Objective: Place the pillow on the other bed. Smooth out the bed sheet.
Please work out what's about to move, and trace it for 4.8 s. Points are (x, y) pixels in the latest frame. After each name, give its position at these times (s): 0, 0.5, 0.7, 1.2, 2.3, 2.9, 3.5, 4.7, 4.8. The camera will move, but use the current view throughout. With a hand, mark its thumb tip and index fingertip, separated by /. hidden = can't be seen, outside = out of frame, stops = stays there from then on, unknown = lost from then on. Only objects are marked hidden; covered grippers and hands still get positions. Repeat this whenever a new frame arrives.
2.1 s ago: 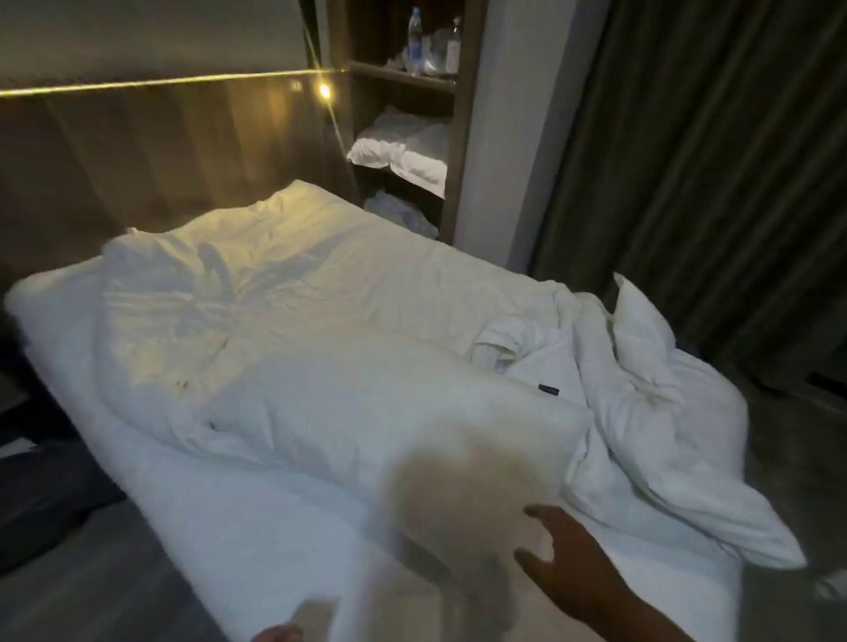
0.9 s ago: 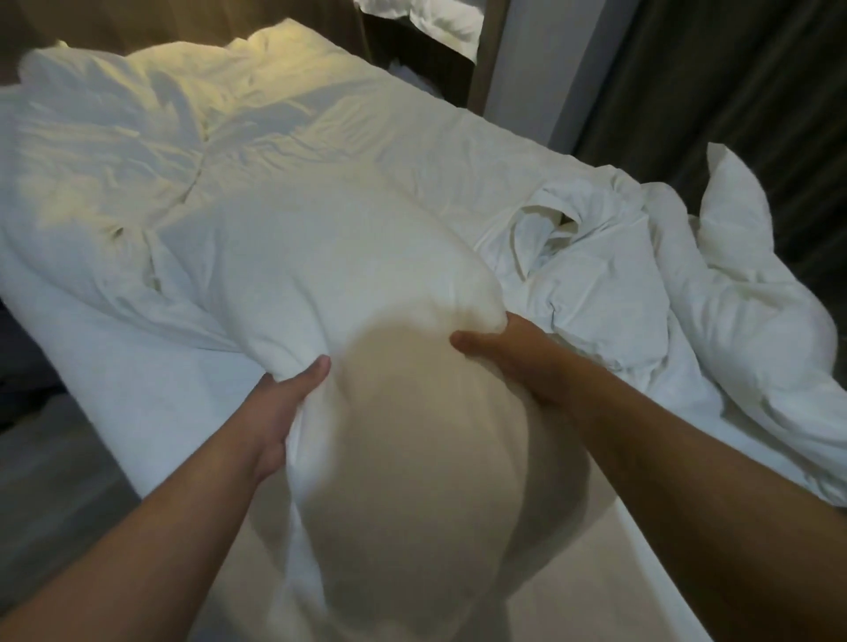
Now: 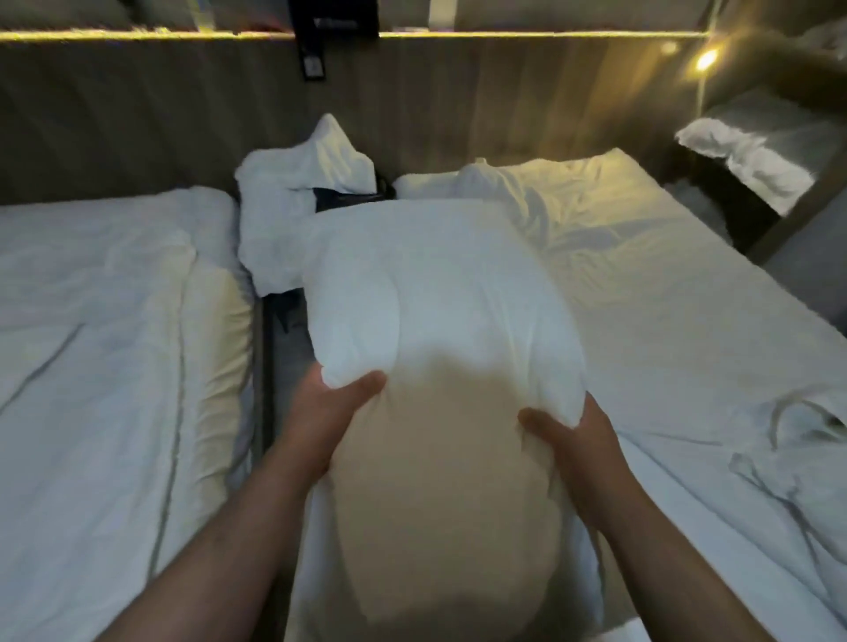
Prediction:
white pillow: (447, 417) (256, 392) (174, 422) outside (40, 531) (40, 531) hidden hidden hidden
left hand: (383, 375)/(365, 356) (150, 397)/(122, 394) (46, 447)/(17, 448) outside outside (307, 433)/(308, 427) (455, 408)/(457, 405) (685, 511)/(677, 507) (695, 502)/(687, 497)
right hand: (523, 416)/(536, 387) (304, 344)/(308, 324) (212, 356)/(212, 327) outside (121, 415)/(128, 414) (476, 433)/(473, 433) (606, 554)/(605, 550) outside outside

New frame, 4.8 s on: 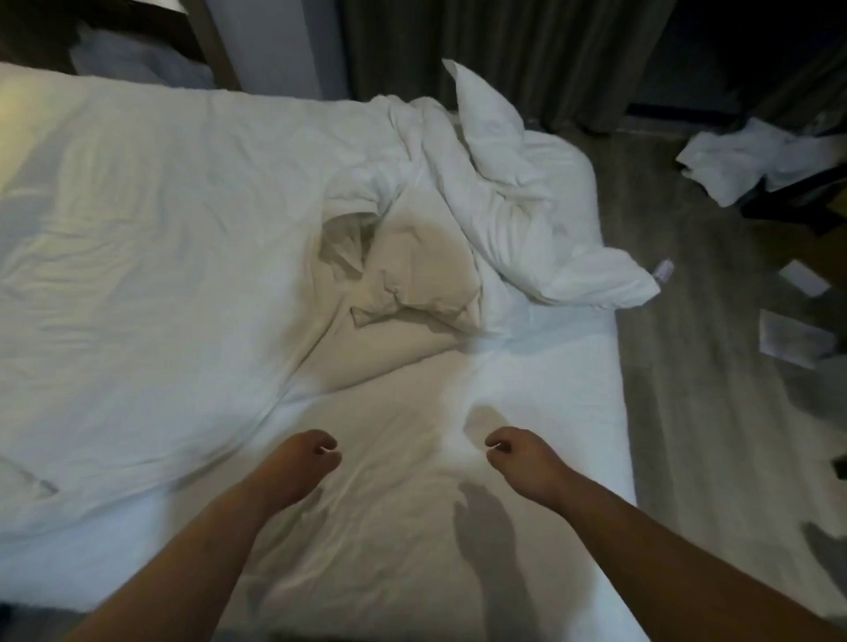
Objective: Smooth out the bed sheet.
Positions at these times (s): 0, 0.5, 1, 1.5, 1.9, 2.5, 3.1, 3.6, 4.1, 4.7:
white duvet sheet: (232, 258) (232, 258) (290, 245) (311, 290) (349, 350) (354, 359) (336, 367) (338, 368) (312, 347) (312, 347)
left hand: (338, 454)/(335, 447) (336, 326)/(316, 298) (293, 301)/(302, 294) (340, 465)/(333, 464) outside (391, 604)/(377, 550) (392, 637)/(391, 618) outside/(292, 630) outside outside
right hand: (493, 452)/(487, 444) (429, 310)/(422, 270) (454, 304)/(438, 299) (558, 444)/(548, 439) (666, 628)/(652, 613) (568, 632)/(584, 571) (625, 637)/(618, 633) outside/(519, 621) outside outside

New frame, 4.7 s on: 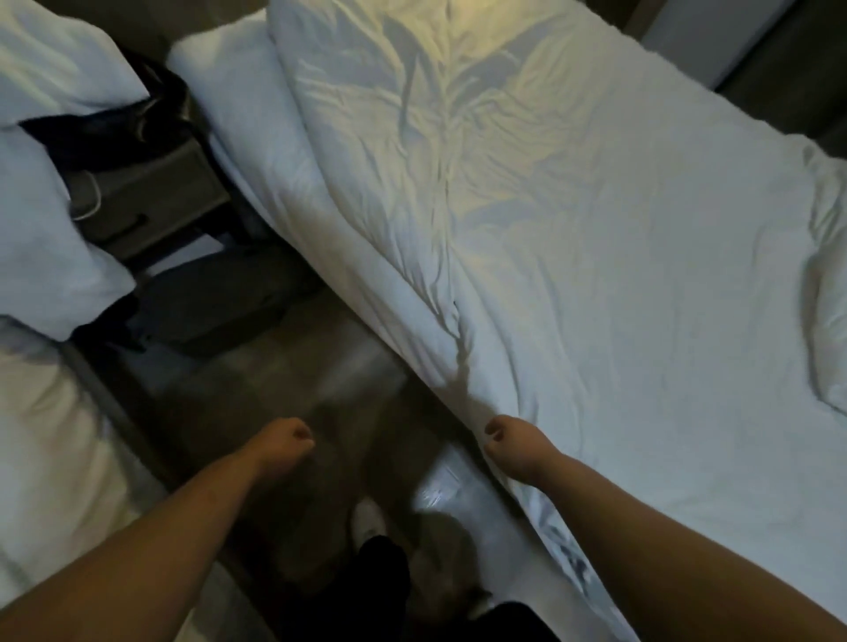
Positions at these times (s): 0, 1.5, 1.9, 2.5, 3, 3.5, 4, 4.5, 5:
white duvet sheet: (622, 278) (489, 118) (466, 114) (432, 94) (368, 67) (355, 75) (312, 34) (372, 66) (357, 54)
left hand: (306, 443)/(306, 444) (327, 125)/(319, 122) (319, 89)/(322, 91) (292, 102)/(284, 92) outside/(203, 2) (222, 101)/(218, 103) outside (214, 52)/(200, 25) (154, 9)/(147, 13)
right hand: (490, 441)/(487, 436) (365, 200)/(394, 182) (369, 184)/(367, 186) (350, 113)/(383, 128) (248, 110)/(247, 99) (251, 126)/(261, 132) (179, 69)/(172, 46) (298, 96)/(327, 101) (317, 71)/(320, 86)

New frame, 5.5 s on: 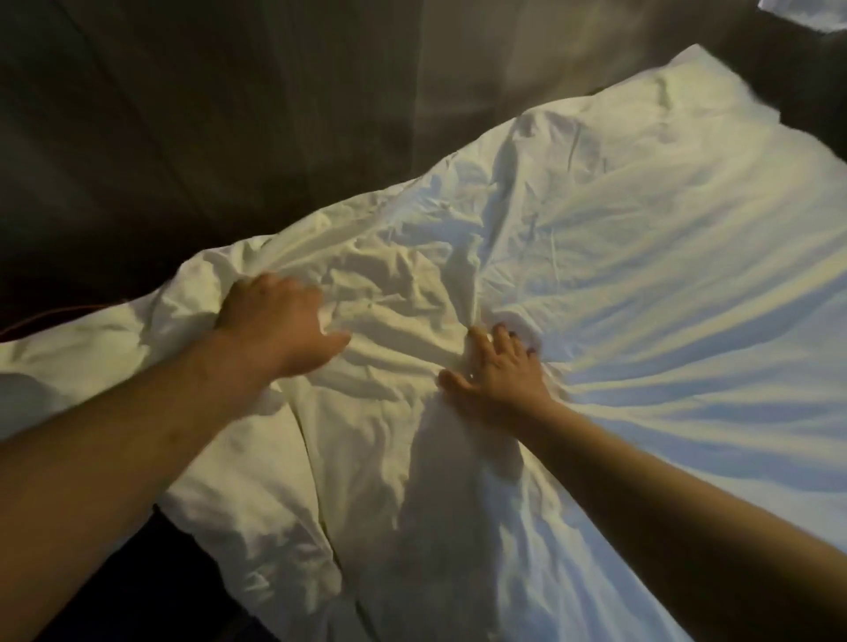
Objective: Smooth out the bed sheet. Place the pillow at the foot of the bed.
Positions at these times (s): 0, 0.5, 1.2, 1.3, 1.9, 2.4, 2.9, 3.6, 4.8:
white duvet sheet: (596, 384) (620, 426) (843, 599) stops
left hand: (355, 329)/(320, 289) (363, 408)/(336, 332) outside outside unknown
right hand: (444, 368)/(477, 329) (452, 419)/(475, 372) outside outside unknown

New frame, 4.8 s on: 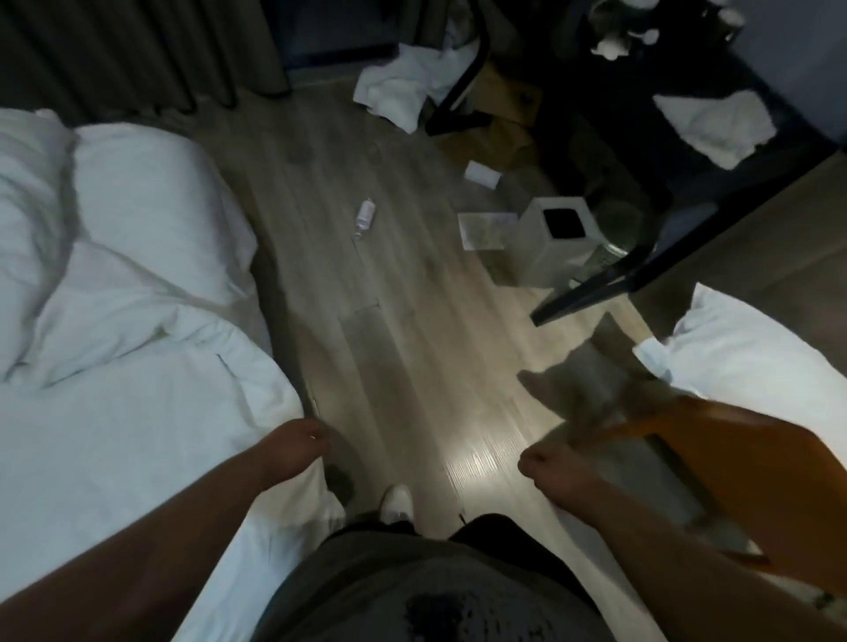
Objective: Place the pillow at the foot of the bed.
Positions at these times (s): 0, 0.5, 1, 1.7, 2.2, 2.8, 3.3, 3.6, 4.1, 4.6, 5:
white duvet sheet: (106, 437) (106, 437) (106, 437) (106, 437) (106, 437) outside outside outside outside outside outside
left hand: (327, 441)/(330, 437) (287, 351)/(288, 361) (276, 305)/(280, 310) (188, 228)/(194, 232) (115, 190)/(115, 206) (42, 207)/outside (81, 118)/(86, 127) (103, 55)/(112, 59) (157, 43)/(157, 47) (121, 8)/(125, 24) (127, 3)/(137, 24)
right hand: (522, 468)/(524, 474) (445, 288)/(447, 292) (401, 211)/(407, 217) (301, 126)/(307, 129) (205, 95)/(209, 96) (31, 122)/(11, 122) outside/(36, 112) (57, 39)/(65, 49) outside outside outside

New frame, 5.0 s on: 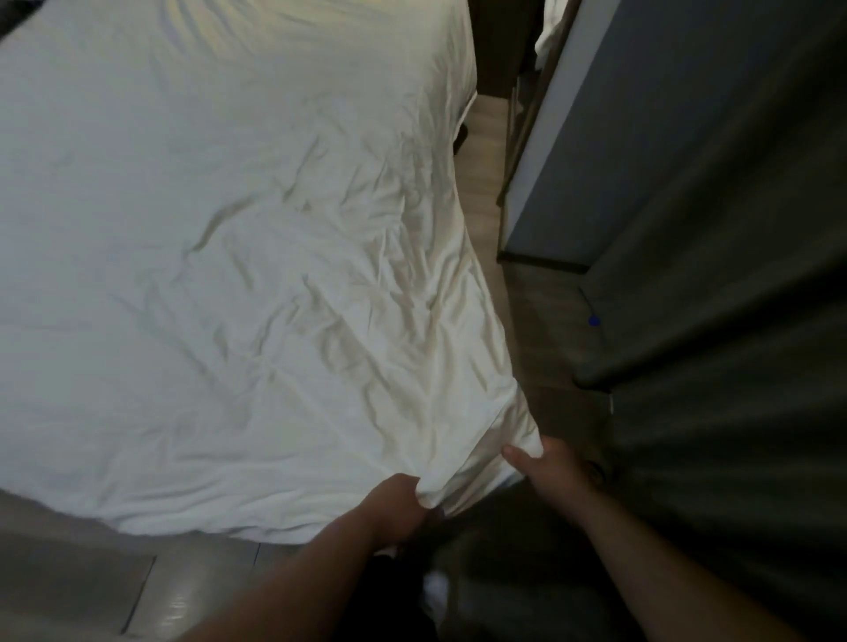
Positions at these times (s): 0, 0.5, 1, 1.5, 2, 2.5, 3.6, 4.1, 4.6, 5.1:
white duvet sheet: (225, 252) (200, 211) (182, 211) (63, 207) (96, 250) (137, 237) (85, 253) (45, 265) (68, 266) (44, 269)
left hand: (447, 511)/(436, 506) (432, 421)/(423, 426) (307, 407)/(316, 399) (50, 429)/(68, 409) (68, 463)/(82, 463) (130, 346)/(88, 341) outside/(3, 481) outside outside/(6, 480) outside
right hand: (506, 452)/(507, 446) (456, 386)/(460, 387) (396, 333)/(396, 340) (139, 257)/(150, 272) (127, 339)/(130, 337) (237, 260)/(265, 249) (114, 245)/(125, 242) (29, 213)/(45, 214) (76, 251)/(78, 233) (49, 254)/(40, 234)

